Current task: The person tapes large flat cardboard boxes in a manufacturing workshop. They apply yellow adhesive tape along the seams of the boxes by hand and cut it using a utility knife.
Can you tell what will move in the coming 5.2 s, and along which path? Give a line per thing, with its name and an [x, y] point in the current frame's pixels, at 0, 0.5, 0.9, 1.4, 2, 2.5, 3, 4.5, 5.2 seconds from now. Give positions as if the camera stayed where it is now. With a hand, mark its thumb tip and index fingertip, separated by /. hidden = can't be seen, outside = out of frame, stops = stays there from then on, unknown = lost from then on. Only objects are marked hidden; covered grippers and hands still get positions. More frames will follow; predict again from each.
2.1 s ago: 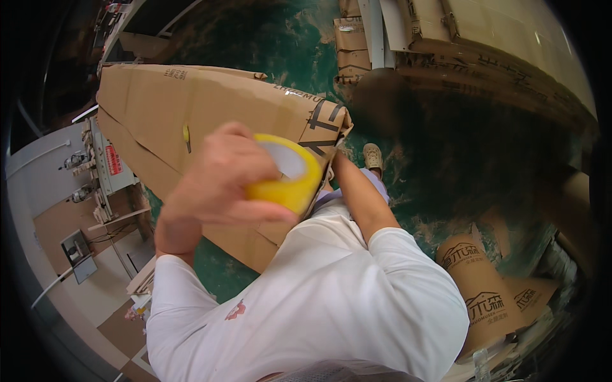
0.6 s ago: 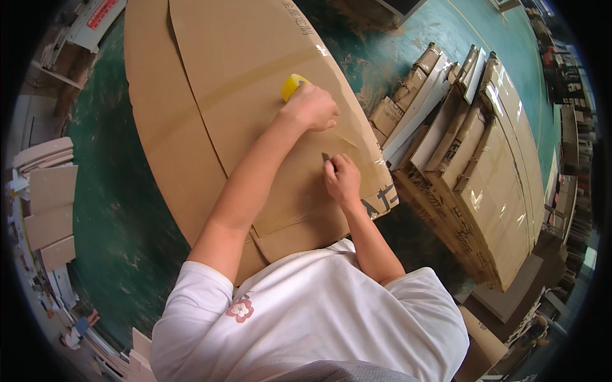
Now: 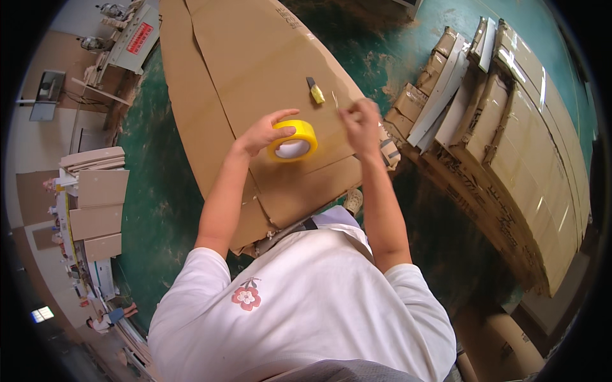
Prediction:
yellow tape roll: [293, 141] [303, 262] [225, 101] [215, 106] [209, 120] [223, 198] [206, 250] [184, 151] [184, 206]
yellow utility knife: [315, 91] [315, 91] [315, 91] [315, 91] [257, 131] [242, 125] [242, 125] [196, 151] [207, 114]
left hand: [295, 128]/[299, 114] [296, 284]/[299, 265] [255, 130]/[246, 114] [245, 123]/[252, 117] [242, 120]/[245, 118] [224, 199]/[239, 175] [201, 265]/[210, 250] [178, 144]/[185, 142] [183, 195]/[185, 194]
right hand: [339, 111]/[351, 114] [316, 200]/[310, 202] [305, 224]/[288, 230] [247, 127]/[250, 133] [259, 132]/[263, 139] [330, 197]/[334, 201] [276, 215]/[267, 212] [217, 142]/[221, 147] [216, 115]/[221, 121]

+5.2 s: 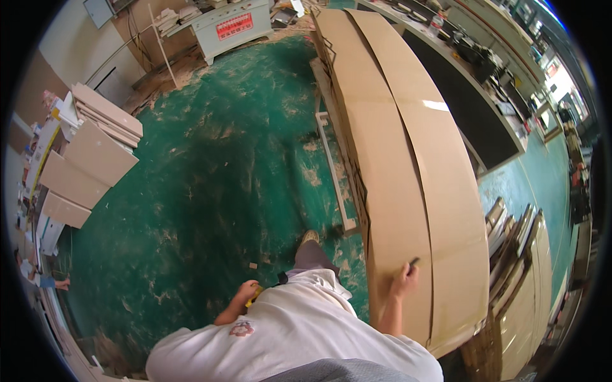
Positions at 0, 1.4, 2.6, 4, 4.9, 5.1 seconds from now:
yellow tape roll: [253, 296] [333, 10] [361, 23] [313, 33] [313, 34] [309, 40]
yellow utility knife: [412, 265] hidden [365, 71] [365, 71] [360, 89] [361, 85]
left hand: [257, 284]/[257, 282] [334, 34]/[338, 35] [341, 36]/[352, 32] [338, 36]/[352, 35] [329, 39]/[341, 38] [311, 39]/[312, 37]
right hand: [406, 264]/[404, 269] [338, 30]/[336, 33] [401, 40]/[404, 49] [314, 48]/[312, 56] [358, 89]/[367, 90] [358, 83]/[364, 83]

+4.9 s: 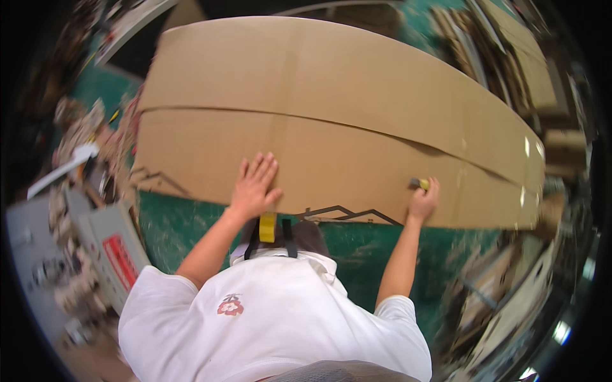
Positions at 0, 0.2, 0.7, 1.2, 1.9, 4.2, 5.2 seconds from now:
yellow tape roll: [268, 227] [267, 227] [271, 225] [258, 237] [169, 226] [180, 209] [173, 199]
yellow utility knife: [420, 184] [407, 176] [306, 209] [283, 207] [280, 121] stops
left hand: [278, 191]/[273, 162] [257, 220]/[244, 212] [273, 200]/[260, 207] [260, 220]/[263, 211] [170, 209]/[177, 197] [170, 183]/[172, 151] [186, 168]/[188, 143]
right hand: [425, 190]/[430, 179] [415, 184]/[417, 175] [311, 221]/[311, 212] [280, 219]/[284, 216] [204, 172]/[209, 159] [192, 191]/[204, 194] [281, 136]/[294, 130]

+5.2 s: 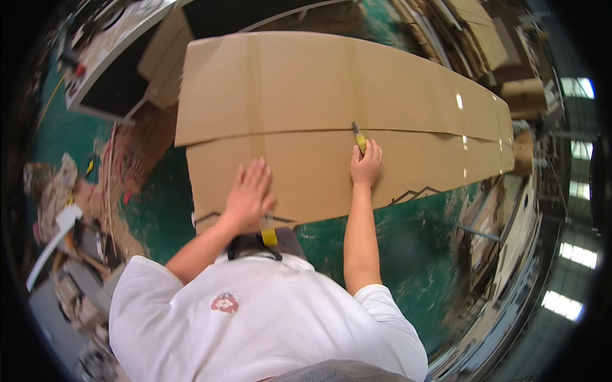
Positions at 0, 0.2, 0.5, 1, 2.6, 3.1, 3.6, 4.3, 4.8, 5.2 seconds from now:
yellow tape roll: [269, 235] [268, 238] [268, 227] [269, 235] [168, 108] [304, 104] stops
yellow utility knife: [360, 138] [352, 145] [337, 165] [285, 255] [297, 191] stops
long flat cardboard box: [382, 124] [382, 124] [382, 124] [382, 124] [364, 137] [377, 122] [398, 130] [393, 134] [384, 126] [393, 129]
left hand: [274, 198]/[268, 171] [269, 247]/[266, 238] [266, 221]/[257, 211] [264, 218]/[261, 209] [169, 113]/[175, 97] [241, 42]/[236, 40] [252, 47]/[242, 45] [236, 78]/[244, 68] [220, 86]/[221, 74] [225, 86]/[226, 79]
right hand: [357, 150]/[368, 143] [353, 150]/[360, 146] [343, 165]/[346, 160] [295, 239]/[295, 235] [277, 220]/[275, 213] [278, 215]/[276, 208] [282, 220]/[281, 212] [290, 245]/[289, 237] [245, 251]/[248, 268] [244, 251]/[247, 250]

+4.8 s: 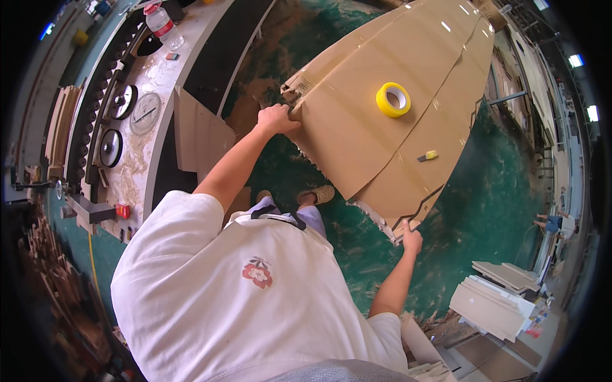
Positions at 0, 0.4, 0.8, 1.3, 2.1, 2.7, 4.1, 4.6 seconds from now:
long flat cardboard box: [421, 72] [428, 69] [412, 94] [416, 99] [423, 63] [434, 72] [396, 84] [387, 104]
left hand: [300, 125]/[288, 116] [301, 123]/[291, 118] [296, 118]/[294, 117] [281, 112]/[283, 114] [318, 98]/[296, 97] [324, 90]/[296, 96] [240, 139]/[228, 134] [254, 136]/[236, 115]
right hand: [404, 221]/[410, 233] [404, 222]/[404, 220] [398, 210]/[397, 210] [415, 224]/[411, 225] [423, 199]/[425, 211] [428, 190]/[421, 195] [355, 249]/[352, 243] [363, 244]/[369, 250]

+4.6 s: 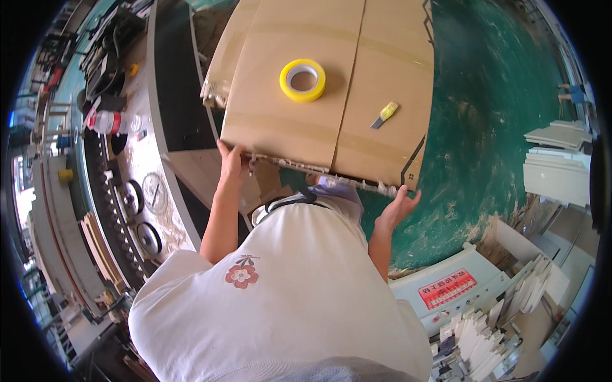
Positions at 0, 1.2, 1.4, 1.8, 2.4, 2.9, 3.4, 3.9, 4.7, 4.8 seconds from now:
yellow tape roll: [302, 80] [348, 114] [353, 124] [353, 129] [356, 130] [353, 127] stops
long flat cardboard box: [339, 38] [347, 0] stops
left hand: [245, 150]/[221, 142] [327, 125]/[336, 119] [344, 146]/[346, 133] [343, 152]/[343, 138] stops
right hand: [408, 187]/[418, 189] [347, 82]/[353, 89] [360, 97]/[368, 100] [362, 109]/[368, 109] [366, 110]/[370, 110] [363, 109]/[368, 107] [364, 112]/[366, 108] stops

